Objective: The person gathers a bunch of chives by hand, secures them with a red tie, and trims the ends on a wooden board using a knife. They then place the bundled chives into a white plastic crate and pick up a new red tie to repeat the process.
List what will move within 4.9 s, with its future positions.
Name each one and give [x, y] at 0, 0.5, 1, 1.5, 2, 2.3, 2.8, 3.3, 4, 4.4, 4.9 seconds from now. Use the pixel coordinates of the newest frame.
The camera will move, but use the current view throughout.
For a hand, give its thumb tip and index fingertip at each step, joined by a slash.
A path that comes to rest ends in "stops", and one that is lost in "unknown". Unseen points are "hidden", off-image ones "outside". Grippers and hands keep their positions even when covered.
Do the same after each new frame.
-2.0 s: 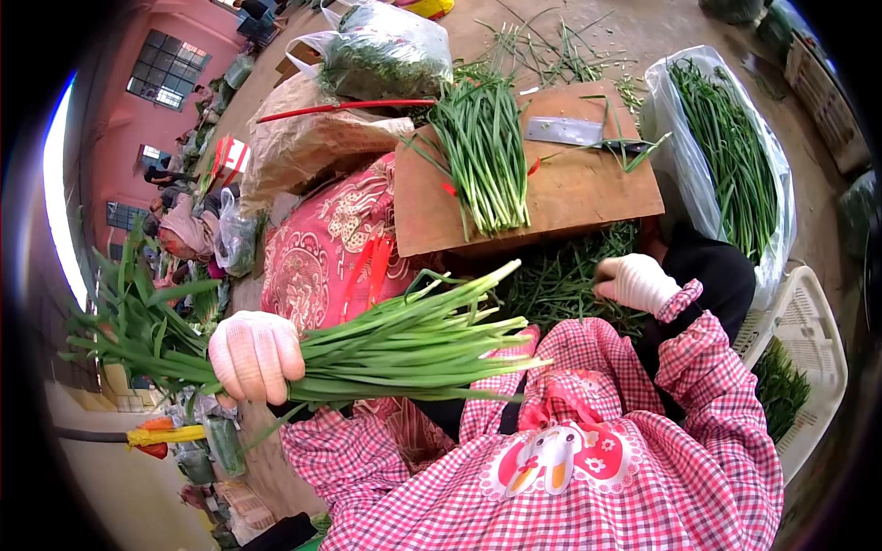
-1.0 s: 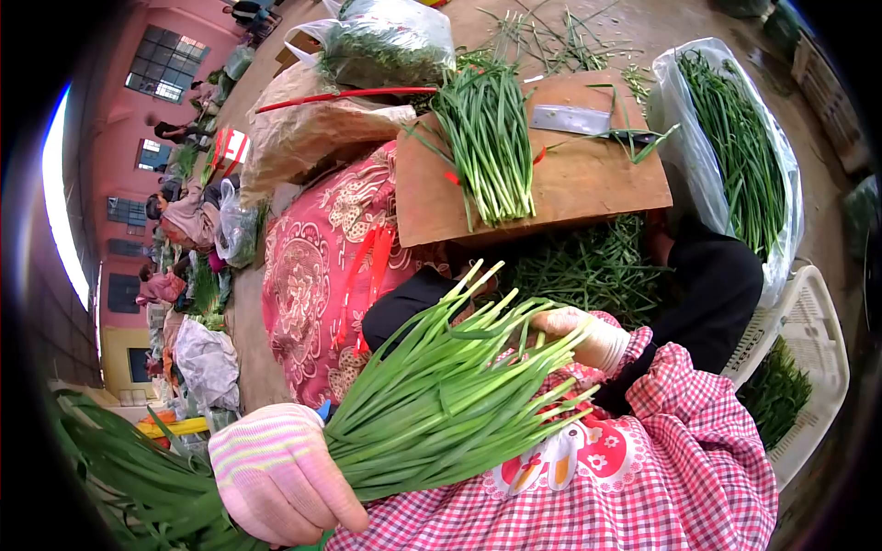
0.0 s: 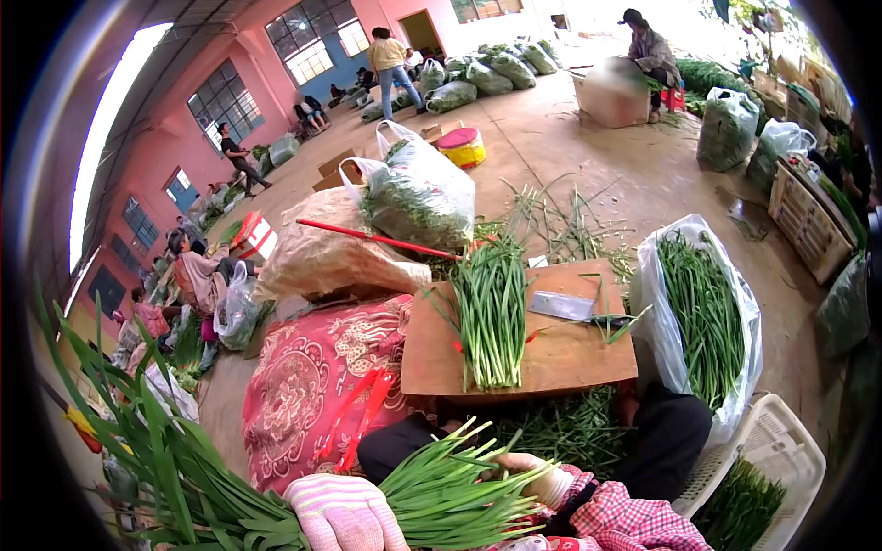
bunch of green chives: [386, 507] [392, 521] [399, 521] [399, 526] [412, 526] [398, 523] [397, 528] [406, 524] [391, 527] [395, 536] [387, 541]
right hand: [503, 452]/[478, 465] [502, 471]/[494, 478] [514, 461]/[497, 464] [548, 470]/[530, 467] [495, 481]/[504, 460] [491, 454]/[491, 436] [488, 467]/[477, 447] [480, 476]/[469, 461] [569, 429]/[554, 435] [558, 466]/[543, 432] [565, 437]/[573, 429]

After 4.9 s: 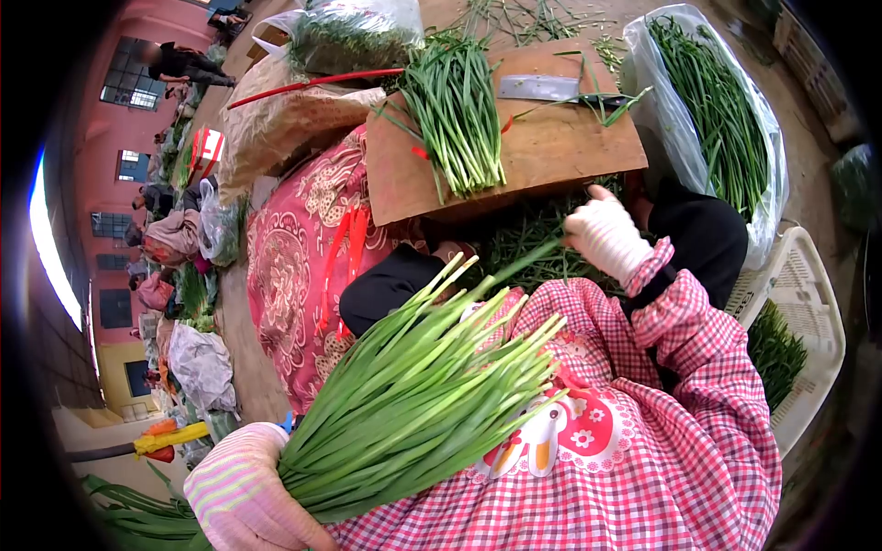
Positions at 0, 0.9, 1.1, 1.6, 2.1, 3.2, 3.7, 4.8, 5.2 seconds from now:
bunch of green chives: [342, 448] [258, 467] [267, 463] [239, 210] [525, 62] [556, 87] [457, 95] stops
left hand: [234, 540]/outside [227, 530]/[259, 525] [237, 525]/[252, 513] [161, 259]/[199, 252] outside [479, 179]/[473, 139] [447, 137]/[421, 136] [455, 138]/[428, 131] [476, 130]/[438, 101]
right hand: [571, 244]/[580, 234] [556, 168]/[538, 190] [585, 155]/[570, 160] [543, 257]/[509, 133] [479, 111]/[468, 58] [513, 33]/[501, 44] [418, 66]/[459, 62] [495, 158]/[502, 148] [497, 163]/[506, 156]

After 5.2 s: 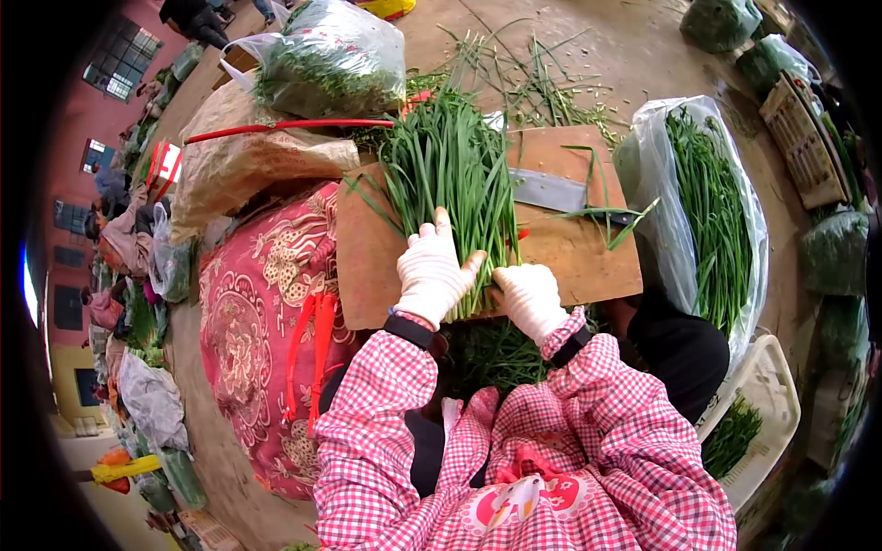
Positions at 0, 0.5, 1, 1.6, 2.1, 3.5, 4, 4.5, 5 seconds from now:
bunch of green chives: [458, 193] [459, 191] [458, 195] [452, 202] [452, 202] [452, 202] [438, 197] [451, 198] [451, 198]
red tie: [522, 234] [522, 234] [522, 234] [522, 234] [381, 259] [473, 244] [447, 250] [496, 246] [465, 252]
left hand: [477, 254]/[434, 208] [479, 257]/[439, 208] [476, 256]/[440, 210] [400, 279]/[384, 268] [397, 249]/[401, 256] [404, 250]/[406, 250] [407, 239]/[405, 242] [386, 239]/[386, 243] [388, 249]/[388, 250]
right hand: [494, 290]/[504, 283] [480, 320]/[495, 317] [485, 428]/[483, 422] [514, 268]/[517, 257] [512, 243]/[524, 245] [478, 251]/[471, 249] [451, 258]/[447, 256] [509, 240]/[502, 239] [481, 256]/[476, 247]

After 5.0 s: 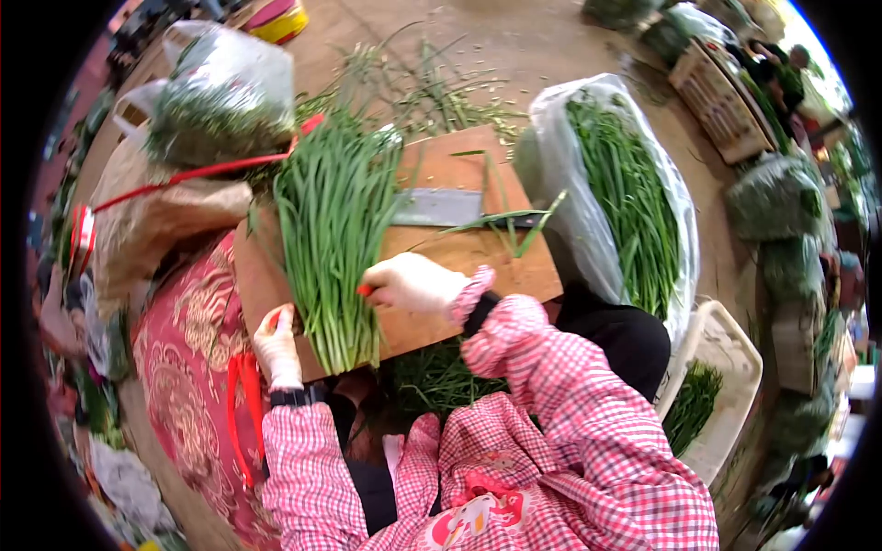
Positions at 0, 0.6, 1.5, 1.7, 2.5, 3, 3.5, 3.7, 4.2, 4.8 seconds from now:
red tie: [364, 291] [278, 308] stops
single chive stalk: [531, 225] [473, 226] [507, 365] [439, 409] [327, 316] hidden hidden hidden hidden hidden
left hand: [287, 303]/[289, 303] [269, 336]/[247, 319] [487, 343]/[507, 326] [348, 360]/[376, 349] [322, 294]/[311, 297] [313, 331]/[307, 340] [331, 336]/[323, 338] [327, 336]/[320, 336] stops
right hand: [376, 297]/[369, 287] [514, 219]/[506, 205] [557, 420]/[555, 417] [503, 453]/[498, 452] [326, 340]/[327, 336] [385, 367]/[379, 353] [335, 324]/[323, 303] [330, 324]/[321, 303] [332, 311]/[327, 302] [204, 265]/[205, 294]

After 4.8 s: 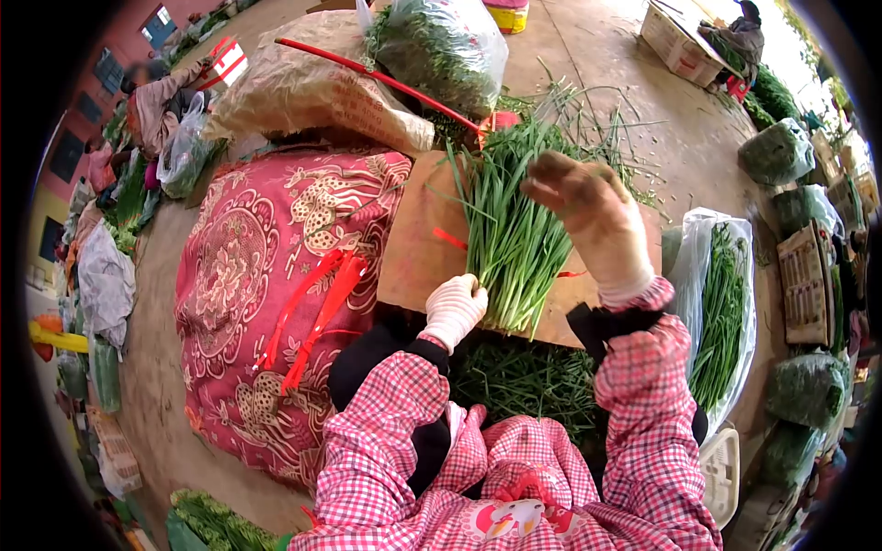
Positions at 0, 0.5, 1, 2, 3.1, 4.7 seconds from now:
bunch of green chives: [517, 227] [533, 200] [535, 197] [542, 223] stops
left hand: [481, 285]/[473, 288] [493, 288]/[480, 283] [511, 290]/[489, 287] [743, 387]/[737, 391] [685, 363]/[664, 353] [641, 373]/[640, 373]
right hand: [601, 170]/[574, 184] [502, 259]/[504, 255] [502, 237]/[505, 223] [709, 382]/[737, 367] [716, 389]/[729, 379] [668, 403]/[696, 386]

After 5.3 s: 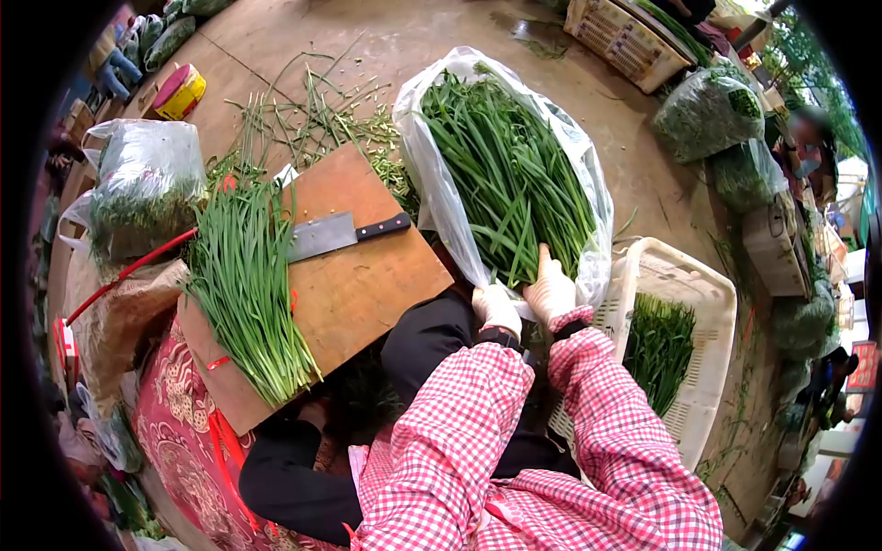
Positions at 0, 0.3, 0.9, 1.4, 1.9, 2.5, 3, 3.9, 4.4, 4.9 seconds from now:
bunch of green chives: hidden hidden [541, 213] [515, 206] [508, 215] [482, 220] [524, 199] [428, 312] [373, 312] [241, 308]
left hand: [490, 282]/[492, 277] [500, 274]/[496, 271] [520, 256]/[503, 226] [538, 238]/[539, 240] [516, 251]/[520, 250] [476, 240]/[503, 231] [532, 250]/[544, 247] [358, 372]/[349, 314] [335, 419]/[288, 357] [291, 363]/[285, 306]
right hand: [525, 287]/[548, 241] [540, 262]/[555, 228] [572, 222]/[566, 213] [534, 291]/[547, 244] [566, 249]/[580, 221] [534, 279]/[543, 239] [545, 303]/[554, 267] [480, 296]/[413, 288] [360, 333]/[334, 315] [279, 397]/[263, 378]

